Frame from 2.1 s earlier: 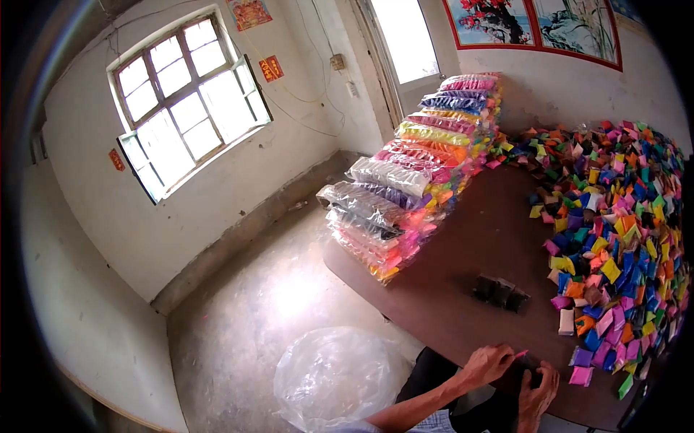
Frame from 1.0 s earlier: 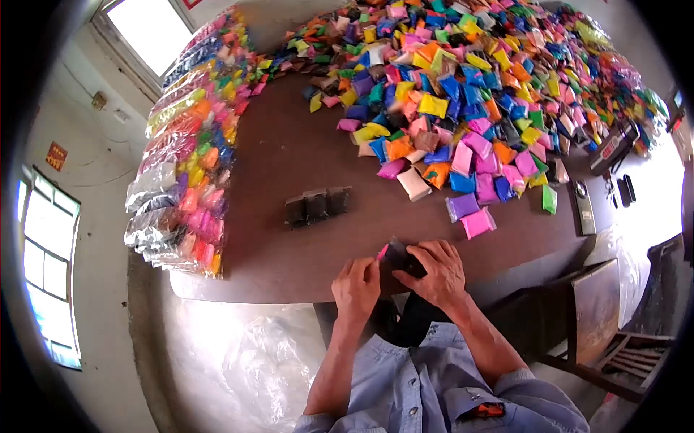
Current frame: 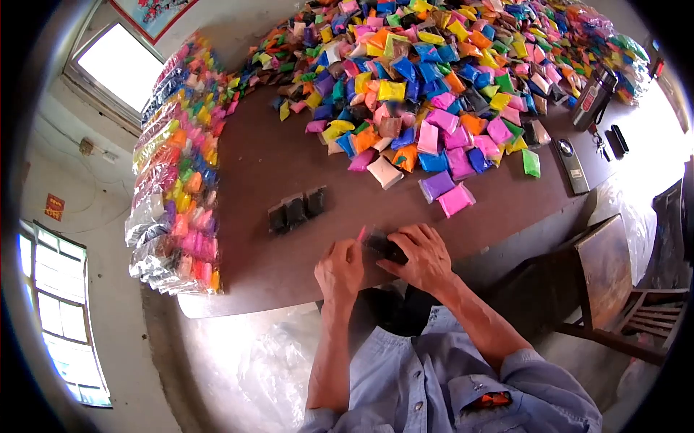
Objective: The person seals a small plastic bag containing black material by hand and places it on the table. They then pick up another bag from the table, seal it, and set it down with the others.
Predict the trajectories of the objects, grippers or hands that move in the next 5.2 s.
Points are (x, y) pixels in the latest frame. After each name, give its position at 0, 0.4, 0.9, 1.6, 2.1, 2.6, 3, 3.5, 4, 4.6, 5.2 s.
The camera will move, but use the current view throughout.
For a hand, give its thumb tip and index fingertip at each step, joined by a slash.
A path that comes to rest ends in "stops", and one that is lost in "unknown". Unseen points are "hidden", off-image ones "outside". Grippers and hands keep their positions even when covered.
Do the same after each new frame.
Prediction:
pink plastic sculpting tool: (361, 236) (378, 239) (381, 238) (365, 234) (371, 233) (367, 236) (351, 238) (353, 240) (362, 249) (353, 255) (350, 253)
left hand: (356, 244)/(353, 244) (367, 248)/(365, 246) (372, 248)/(370, 248) (359, 244)/(356, 243) (364, 244)/(362, 242) (363, 249)/(360, 247) (348, 246)/(344, 248) (348, 248)/(347, 252) (358, 259)/(355, 258) (349, 264)/(346, 263) (344, 263)/(342, 262)
right hand: (385, 263)/(393, 238) (387, 262)/(400, 243) (389, 261)/(400, 245) (387, 256)/(395, 239) (384, 248)/(394, 234) (383, 250)/(395, 236) (389, 257)/(392, 248) (380, 258)/(378, 236) (378, 257)/(382, 235) (377, 261)/(388, 242) (375, 261)/(384, 241)

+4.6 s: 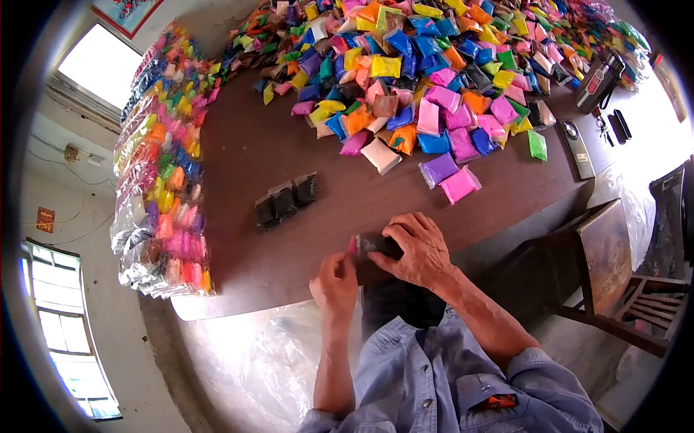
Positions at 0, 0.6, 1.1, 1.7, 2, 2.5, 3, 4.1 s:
pink plastic sculpting tool: (350, 248) (346, 246) (352, 247) (374, 237) (353, 234) (360, 226) (353, 230) (342, 243)
left hand: (346, 258)/(343, 257) (340, 258)/(338, 256) (347, 260)/(343, 259) (361, 248)/(358, 244) (348, 242)/(345, 242) (352, 233)/(348, 232) (346, 237)/(342, 237) (336, 254)/(333, 254)

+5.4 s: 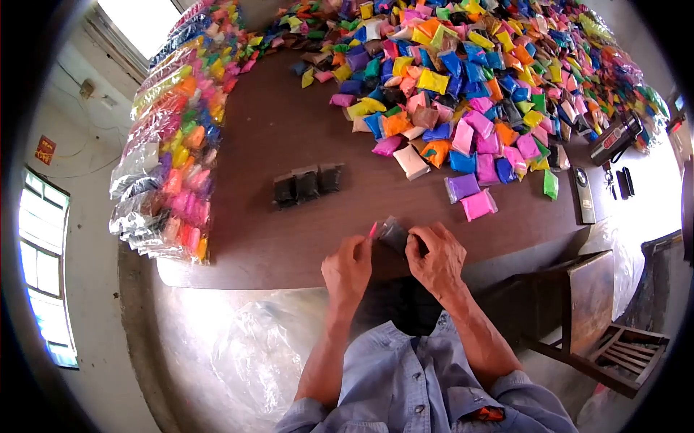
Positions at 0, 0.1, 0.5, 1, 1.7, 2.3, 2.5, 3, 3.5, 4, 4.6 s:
pink plastic sculpting tool: (373, 232) (380, 231) (344, 229) (286, 230) (284, 230) stops
small bag of black material: (396, 236) (398, 237) (394, 235) (389, 231) (363, 202) (323, 177) stops
left hand: (366, 241)/(361, 242) (371, 242)/(367, 242) (337, 238)/(333, 237) (284, 239)/(281, 242) (283, 241)/(279, 243) (283, 242)/(279, 243) stops
right hand: (414, 237)/(417, 234) (415, 238)/(417, 233) (415, 238)/(416, 235) (391, 268)/(391, 237) (373, 220)/(363, 199) (326, 192)/(316, 176) (325, 193)/(315, 176) (328, 197)/(322, 170) (397, 202)/(398, 184) (416, 169)/(417, 157) (396, 98)/(401, 89)

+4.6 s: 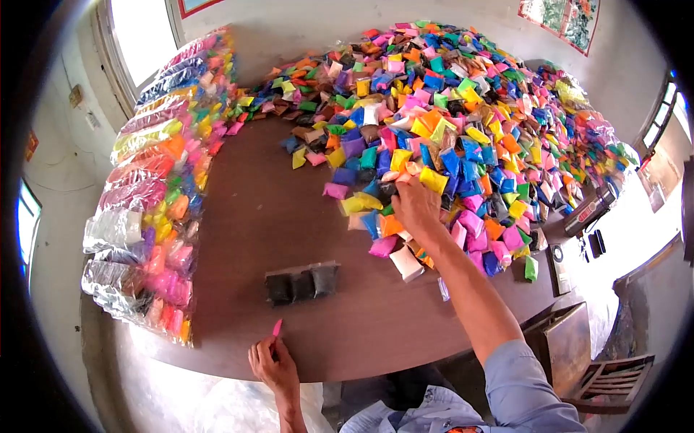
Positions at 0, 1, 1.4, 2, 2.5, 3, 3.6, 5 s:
pink plastic sculpting tool: (276, 330) (432, 337) (433, 315) (447, 329) (446, 329) (431, 330) (415, 321) (384, 319)
small bag of black material: (390, 189) (438, 330) (437, 329) (444, 335) (446, 339) (439, 336) (438, 333) (453, 339)
left hand: (276, 341)/(274, 340) (423, 346)/(419, 344) (426, 324)/(427, 324) (432, 342)/(441, 334) (427, 340)/(438, 329) (423, 340)/(423, 337) (409, 327)/(408, 328) (377, 328)/(374, 324)
right hand: (394, 197)/(400, 187) (447, 338)/(451, 330) (446, 338)/(452, 332) (446, 343)/(451, 339) (449, 343)/(454, 341) (447, 343)/(455, 333) (444, 345)/(453, 335) (467, 344)/(470, 341)

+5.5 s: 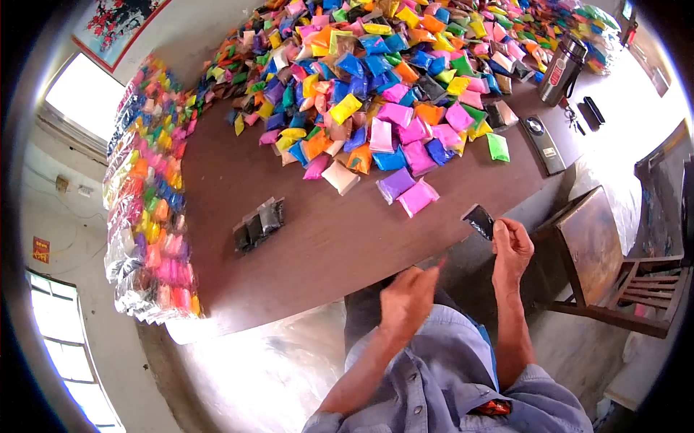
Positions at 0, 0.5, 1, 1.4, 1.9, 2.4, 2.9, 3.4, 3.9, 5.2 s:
pink plastic sculpting tool: (440, 264) (420, 247) (375, 224) (382, 228) (431, 242) (470, 247) (456, 235) (453, 242) (391, 244) (396, 260)
small bag of black material: (480, 222) (500, 229) (494, 232) (498, 232) (502, 231) (505, 235) (502, 239) (499, 237) (489, 237) (452, 246)
left hand: (429, 274)/(428, 272) (415, 257)/(411, 256) (371, 233)/(369, 231) (378, 239)/(375, 237) (427, 253)/(424, 250) (463, 252)/(463, 249) (446, 237)/(443, 236) (441, 257)/(445, 252) (387, 256)/(388, 249) (381, 272)/(394, 255)
right hand: (498, 224)/(496, 221) (520, 230)/(517, 229) (513, 233)/(510, 231) (518, 231)/(514, 230) (522, 232)/(519, 229) (523, 235)/(520, 234) (520, 238)/(517, 237) (518, 237)/(516, 236) (511, 233)/(507, 232) (476, 243)/(474, 242)

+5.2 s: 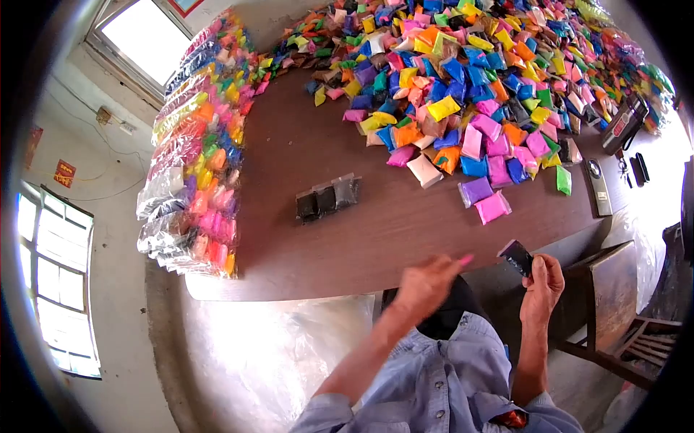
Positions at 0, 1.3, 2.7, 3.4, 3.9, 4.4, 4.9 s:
pink plastic sculpting tool: (464, 261) (496, 265) (310, 260) stops
small bag of black material: (517, 258) (543, 261) (416, 242) (408, 240) (409, 234) (412, 229) (415, 228)
left hand: (449, 270)/(465, 255) (487, 274)/(491, 268) (415, 243)/(416, 240) (407, 243)/(412, 242) (399, 240)/(406, 237) (407, 232)/(404, 226) (420, 239)/(414, 235)
right hand: (539, 260)/(536, 258) (565, 264)/(562, 261) (435, 258)/(439, 241) (418, 237)/(415, 233) (420, 235)/(416, 230) (423, 230)/(422, 228) (425, 228)/(422, 225)

